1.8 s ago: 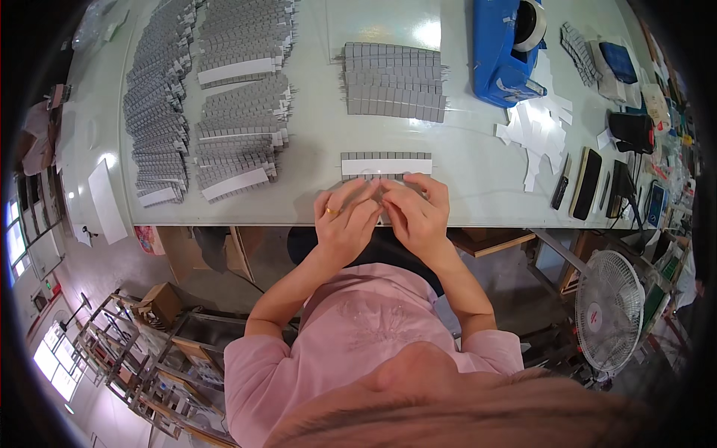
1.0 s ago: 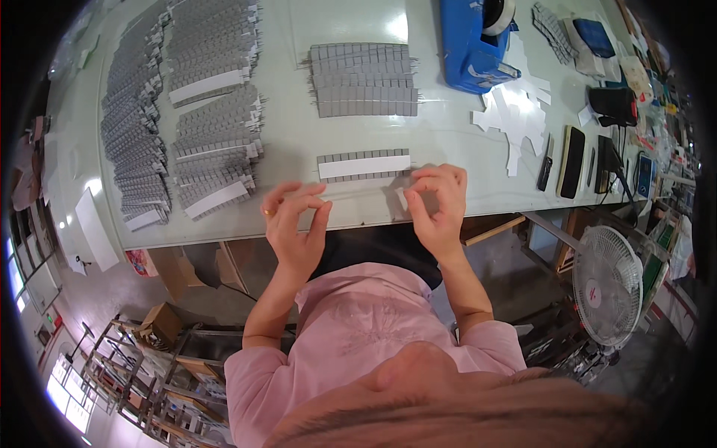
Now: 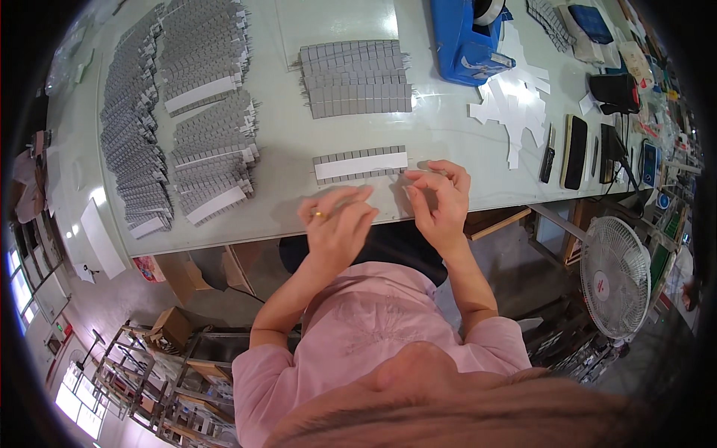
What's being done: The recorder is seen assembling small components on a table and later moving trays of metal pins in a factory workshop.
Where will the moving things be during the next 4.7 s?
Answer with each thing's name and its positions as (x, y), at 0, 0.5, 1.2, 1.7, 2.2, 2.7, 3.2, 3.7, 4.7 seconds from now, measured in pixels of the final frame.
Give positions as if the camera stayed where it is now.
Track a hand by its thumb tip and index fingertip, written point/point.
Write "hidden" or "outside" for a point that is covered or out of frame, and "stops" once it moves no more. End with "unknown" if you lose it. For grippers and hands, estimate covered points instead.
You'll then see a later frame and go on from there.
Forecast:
gray segmented strip with white label: (361, 165) (361, 165) (361, 165) (361, 165) (361, 165) (361, 165) (361, 165) (371, 163) (215, 218)
left hand: (370, 208)/(366, 208) (395, 201)/(392, 199) (363, 205)/(358, 207) (360, 209)/(355, 210) (330, 182)/(321, 187) (330, 179)/(311, 178) (323, 202)/(322, 181) (326, 199)/(321, 174) (212, 219)/(205, 205)
right hand: (410, 186)/(418, 184) (403, 189)/(411, 185) (371, 197)/(377, 194) (376, 198)/(383, 195) (401, 171)/(411, 172) (407, 169)/(415, 163) (349, 207)/(340, 179) (418, 199)/(427, 168) (444, 181)/(449, 153)

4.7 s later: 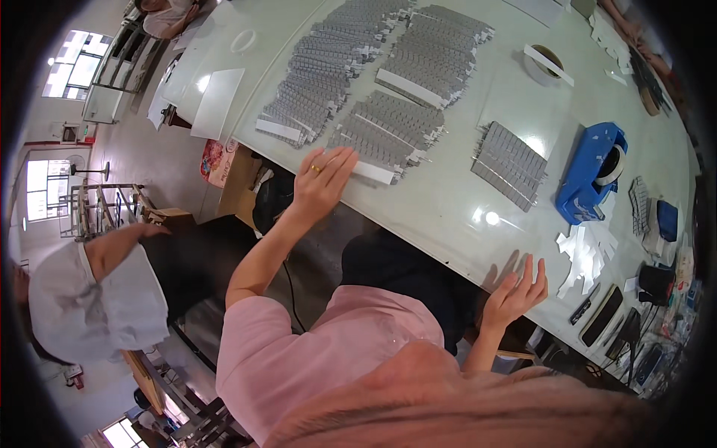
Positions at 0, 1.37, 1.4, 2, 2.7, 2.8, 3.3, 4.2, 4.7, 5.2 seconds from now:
left hand: (347, 170)/(355, 156) (439, 231)/(449, 219) (435, 227)/(443, 216) (444, 234)/(453, 222) (453, 233)/(456, 220) (451, 235)/(454, 221) (452, 237)/(454, 225) (450, 255)/(463, 247) (460, 250)/(470, 243) (460, 249)/(470, 242)
right hand: (516, 274)/(531, 257) (501, 258)/(513, 252) (497, 254)/(509, 248) (505, 260)/(516, 251) (508, 249)/(518, 242) (506, 249)/(516, 241) (506, 254)/(518, 245) (496, 252)/(509, 242) (508, 242)/(518, 229) (535, 214)/(538, 212)

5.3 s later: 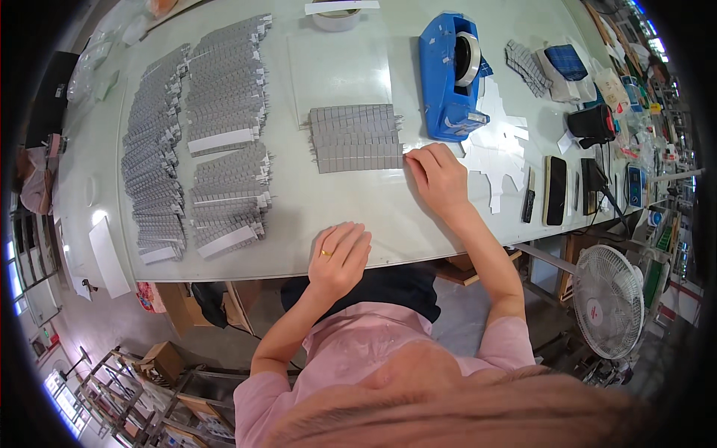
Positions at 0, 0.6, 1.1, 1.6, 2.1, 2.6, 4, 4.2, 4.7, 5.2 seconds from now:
gray segmented strip: (361, 161) (360, 162) (358, 162) (391, 177) (362, 218) stops
white paper strip: hidden hidden hidden hidden hidden (477, 211) hidden (363, 219) stops
left hand: (364, 245)/(367, 236) (364, 244)/(365, 237) (360, 245)/(362, 236) (361, 244)/(363, 230) (380, 213)/(378, 179) (342, 244)/(345, 214) unknown
right hand: (413, 159)/(415, 157) (414, 159)/(417, 158) (410, 158)/(415, 158) (441, 191)/(443, 189) (485, 215)/(494, 207) (463, 254)/(483, 237) unknown

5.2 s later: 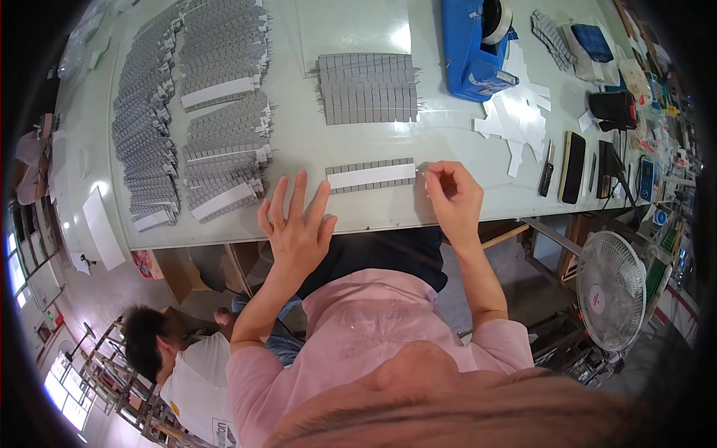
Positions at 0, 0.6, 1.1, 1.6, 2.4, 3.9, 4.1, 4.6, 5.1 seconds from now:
left hand: (329, 215)/(327, 188) (379, 216)/(381, 191) (375, 219)/(376, 192) unknown
right hand: (427, 177)/(430, 170) (398, 202)/(394, 187) (393, 201)/(389, 190) (394, 202)/(388, 189) (361, 208)/(353, 195) (374, 194)/(368, 177) (499, 97)/(508, 84) (497, 149)/(499, 149) (495, 158)/(497, 158)

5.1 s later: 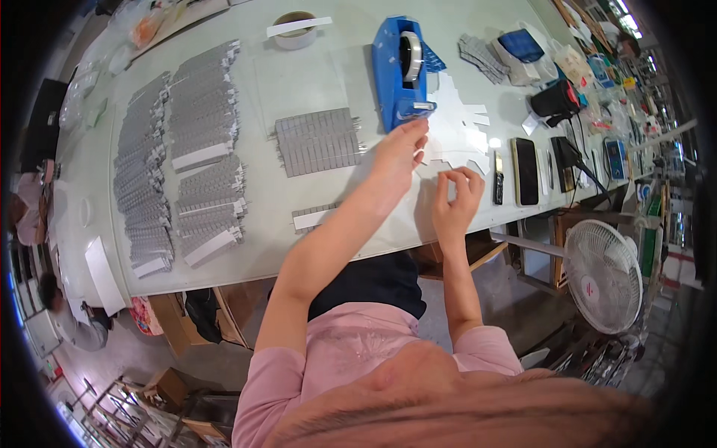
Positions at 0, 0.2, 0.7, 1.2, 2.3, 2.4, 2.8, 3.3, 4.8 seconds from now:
gray segmented strip: (315, 218) (315, 218) (315, 218) (315, 218) (315, 218) (315, 218) (315, 218) (315, 218) (207, 249)
white paper strip: (313, 220) (313, 220) (313, 220) (313, 220) (313, 220) (313, 220) (313, 220) (313, 220) (207, 248)
clear tape piece: hidden (393, 151) (336, 257) (337, 237) (334, 223) (335, 221) (336, 220) hidden hidden
left hand: (425, 124)/(424, 124) (395, 156)/(392, 151) (302, 271)/(298, 268) (312, 249)/(305, 246) (306, 236)/(297, 235) (303, 231)/(296, 232) (307, 229)/(302, 232) (297, 243)/(286, 234) (208, 257)/(206, 247)
right hand: (442, 178)/(444, 178) (433, 197)/(433, 195) (373, 244)/(375, 241) (363, 234)/(366, 230) (366, 221)/(371, 217) (369, 216)/(374, 214) (369, 214)/(376, 214) (378, 220)/(375, 206) (390, 224)/(393, 202)

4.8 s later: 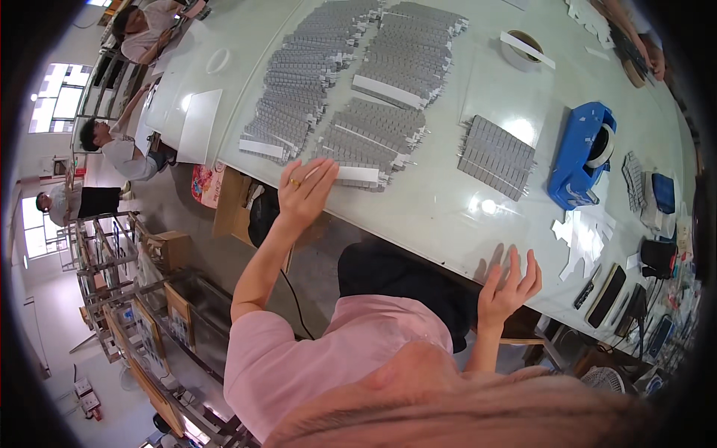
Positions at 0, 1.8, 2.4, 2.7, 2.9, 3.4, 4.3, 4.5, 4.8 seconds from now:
wooden tray with large pile of metal pins: hidden (83, 240) (83, 240) (83, 240) (83, 240) (83, 240) (83, 240) (83, 240) (145, 243)
left hand: (331, 180)/(338, 170) (432, 289)/(432, 286) (426, 239)/(428, 228) (406, 255)/(402, 250) (409, 258)/(404, 254) (411, 258)/(408, 254) (338, 259)/(346, 244) (319, 260)/(331, 245) (188, 241)/(193, 217)
right hand: (501, 266)/(516, 250) (484, 259)/(492, 241) (460, 259)/(464, 259) (463, 262)/(468, 261) (464, 265)/(470, 263) (464, 272)/(471, 268) (453, 255)/(457, 250) (447, 262)/(452, 257) (448, 267)/(451, 262)

